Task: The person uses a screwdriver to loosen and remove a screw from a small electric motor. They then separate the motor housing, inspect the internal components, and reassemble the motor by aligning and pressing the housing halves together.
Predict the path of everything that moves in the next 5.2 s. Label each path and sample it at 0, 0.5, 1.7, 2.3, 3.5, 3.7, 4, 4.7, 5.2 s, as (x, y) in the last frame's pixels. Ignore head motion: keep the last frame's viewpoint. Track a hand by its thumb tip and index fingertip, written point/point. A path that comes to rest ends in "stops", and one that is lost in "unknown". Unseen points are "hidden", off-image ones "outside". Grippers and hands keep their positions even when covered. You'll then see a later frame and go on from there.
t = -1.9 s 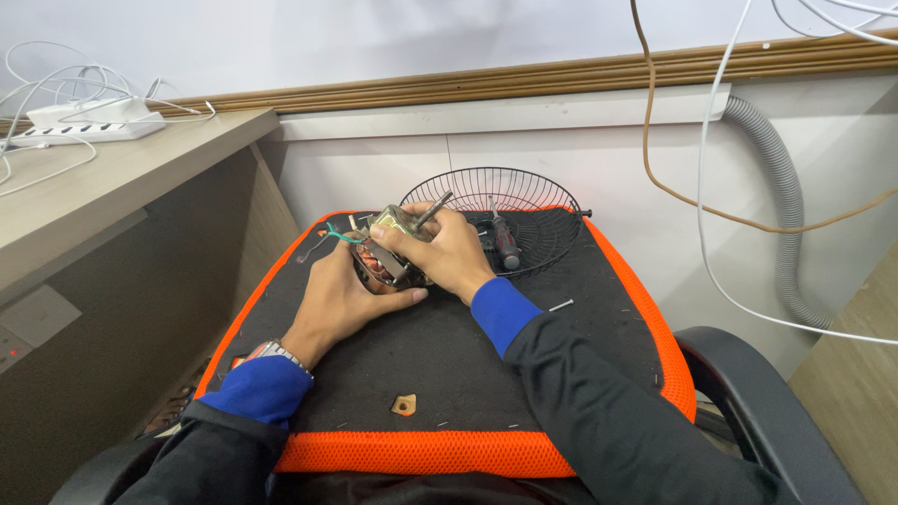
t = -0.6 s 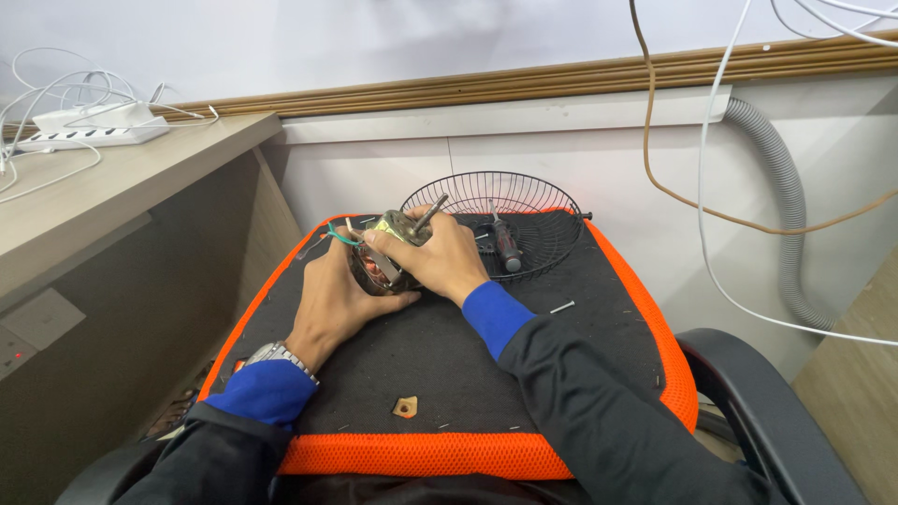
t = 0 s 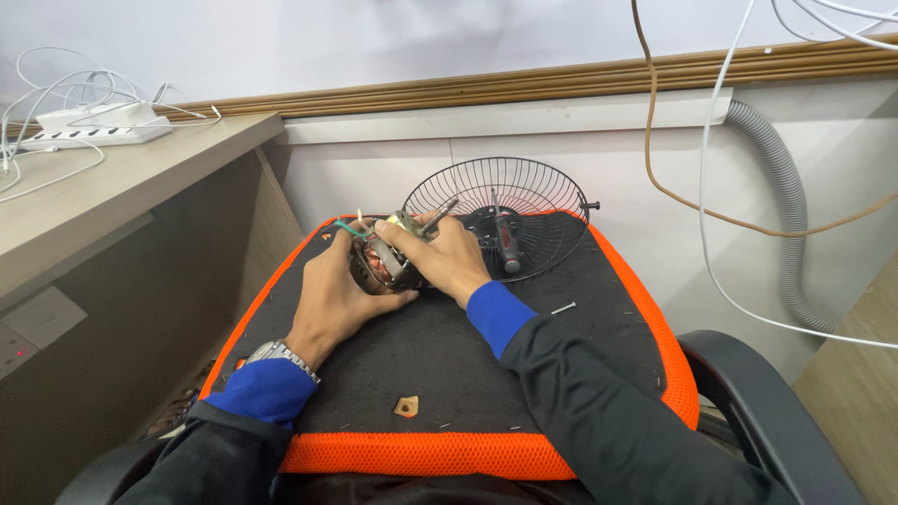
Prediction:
small metal electric motor: (389, 254) (388, 259) (371, 245) (362, 250) (373, 238) (373, 242) (369, 241) (369, 251) (378, 258)
left hand: (415, 295)/(368, 223) (418, 300)/(375, 229) (355, 253)/(383, 231) (372, 258)/(352, 217) (290, 212)/(341, 222) (329, 224)/(314, 205) (384, 281)/(317, 188) (383, 288)/(352, 225) (382, 314)/(330, 204)
right hand: (381, 233)/(414, 226) (381, 227)/(413, 233) (364, 289)/(390, 221) (361, 300)/(382, 228) (377, 263)/(399, 202) (370, 275)/(394, 203) (377, 261)/(396, 204) (364, 278)/(392, 218) (387, 293)/(383, 228)

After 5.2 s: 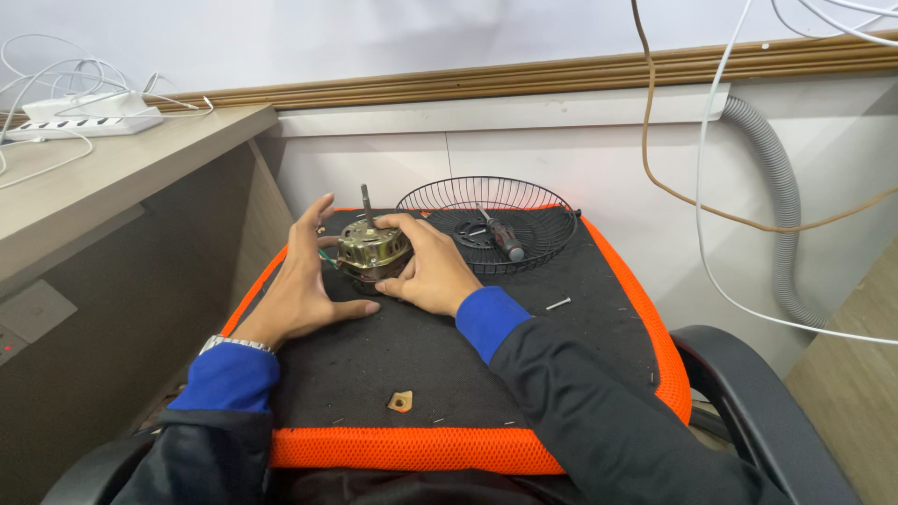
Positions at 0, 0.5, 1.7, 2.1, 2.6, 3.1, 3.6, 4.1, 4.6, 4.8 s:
left hand: (377, 310)/(325, 198) (329, 310)/(316, 298) (343, 284)/(350, 290) (345, 276)/(354, 288) (347, 279)/(351, 287) (348, 282)/(336, 274) (342, 282)/(337, 271) (340, 278)/(340, 270) stops
right hand: (382, 289)/(378, 223) (395, 288)/(386, 215) (377, 290)/(383, 228) (370, 287)/(385, 219) (368, 286)/(384, 218) (367, 289)/(382, 222) (369, 290)/(385, 224) (370, 289)/(364, 252) (367, 290)/(358, 258) (368, 290)/(360, 262)

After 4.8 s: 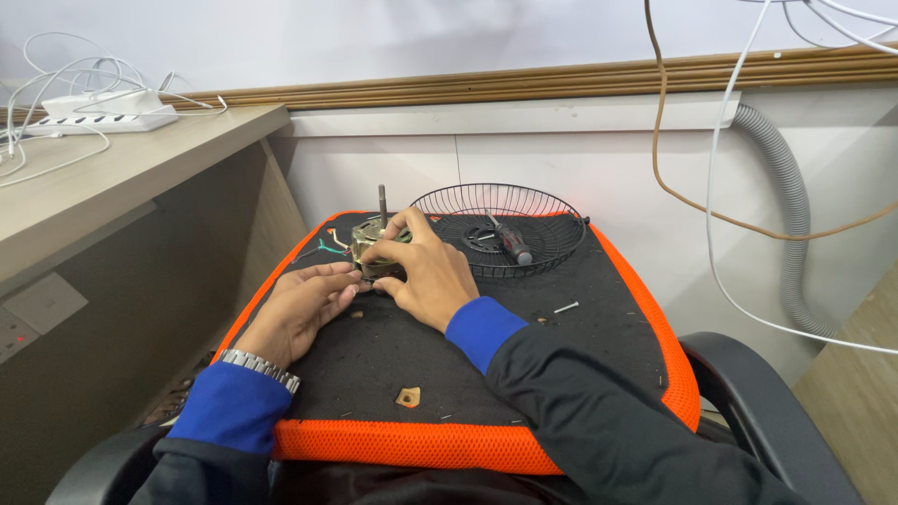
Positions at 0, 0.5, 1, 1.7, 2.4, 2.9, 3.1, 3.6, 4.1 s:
black and red screwdriver: (511, 240) (511, 240) (511, 240) (511, 240) (510, 234) (480, 154) (483, 140) (403, 144) (375, 159)
right hand: (375, 289)/(369, 261) (377, 290)/(371, 263) (378, 290)/(372, 265) (404, 247)/(400, 220) (507, 244)/(528, 225) (498, 151)/(500, 154) (511, 149)/(507, 146) (415, 106)/(413, 97) (355, 137)/(375, 77)

